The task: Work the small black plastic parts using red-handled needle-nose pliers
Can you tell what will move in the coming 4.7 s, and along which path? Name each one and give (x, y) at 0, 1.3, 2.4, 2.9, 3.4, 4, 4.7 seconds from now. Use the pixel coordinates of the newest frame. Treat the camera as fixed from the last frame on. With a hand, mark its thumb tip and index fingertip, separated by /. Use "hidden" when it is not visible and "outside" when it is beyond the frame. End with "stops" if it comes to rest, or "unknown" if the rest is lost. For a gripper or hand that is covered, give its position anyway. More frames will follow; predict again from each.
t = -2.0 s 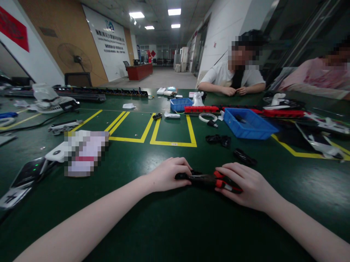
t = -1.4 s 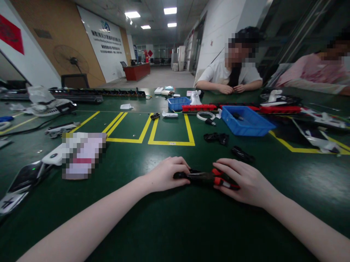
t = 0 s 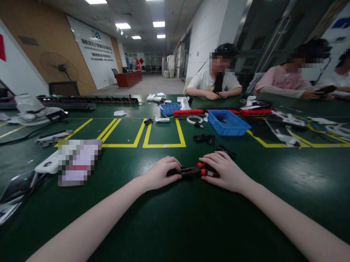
left hand: (180, 177)/(180, 175) (176, 171)/(176, 174) (176, 178)/(176, 176) (177, 180)/(176, 176) stops
right hand: (203, 176)/(198, 161) (209, 175)/(207, 155) (209, 172)/(206, 157) (209, 174)/(205, 160) (210, 176)/(205, 163) stops

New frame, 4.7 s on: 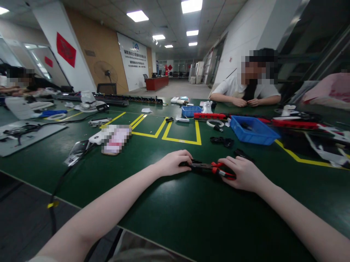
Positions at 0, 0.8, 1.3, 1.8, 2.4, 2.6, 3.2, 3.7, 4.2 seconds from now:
right hand: (221, 173)/(217, 163) (217, 176)/(216, 163) (219, 174)/(219, 161) (218, 170)/(219, 155) (217, 173)/(217, 159) (216, 174)/(217, 162) stops

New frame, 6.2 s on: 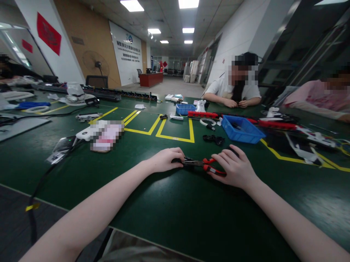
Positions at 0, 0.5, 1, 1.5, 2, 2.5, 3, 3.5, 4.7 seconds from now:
left hand: (182, 166)/(184, 164) (182, 166)/(183, 164) (182, 166)/(184, 163) (182, 166)/(186, 162) (182, 165)/(184, 163) (182, 167)/(184, 164) (182, 167)/(184, 164) (183, 167)/(184, 164) (187, 181)/(190, 154)

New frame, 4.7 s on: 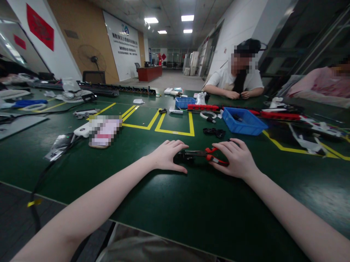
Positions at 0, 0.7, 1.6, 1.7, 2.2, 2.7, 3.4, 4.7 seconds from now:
red-handled needle-nose pliers: (209, 154) (209, 154) (205, 157) (204, 158) (203, 158) (202, 158) (202, 157) (205, 154)
left hand: (187, 174)/(190, 148) (184, 170)/(185, 150) (187, 172)/(183, 153) (187, 172)/(184, 153) (188, 170)/(185, 151) (187, 168)/(184, 149) (188, 167)/(185, 149) (187, 165)/(188, 146)
right hand: (212, 160)/(213, 146) (212, 160)/(212, 145) (209, 163)/(208, 148) (208, 163)/(207, 148) (205, 164)/(208, 151) (208, 162)/(206, 150) (209, 161)/(203, 151) (210, 159)/(205, 146)

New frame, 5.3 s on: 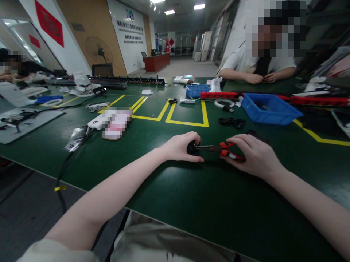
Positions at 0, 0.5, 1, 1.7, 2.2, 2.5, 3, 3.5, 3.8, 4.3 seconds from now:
red-handled needle-nose pliers: (224, 149) (227, 145) (230, 151) (228, 159) (227, 158) (228, 159) (229, 158) (228, 157) stops
small black plastic part: (193, 148) (193, 147) (196, 151) (201, 164) (202, 167) (202, 166) (201, 161) stops
left hand: (202, 161)/(197, 146) (202, 160)/(197, 146) (207, 165)/(200, 151) (213, 181)/(206, 162) (214, 185)/(208, 166) (214, 184)/(208, 165) (213, 176)/(206, 160) stops
right hand: (225, 155)/(225, 142) (227, 152)/(225, 136) (230, 152)/(224, 146) (221, 164)/(226, 153) (229, 157)/(226, 154) (229, 157)/(226, 155) (231, 154)/(227, 153) (228, 153)/(227, 153) (226, 153)/(224, 152) (225, 155)/(223, 151)

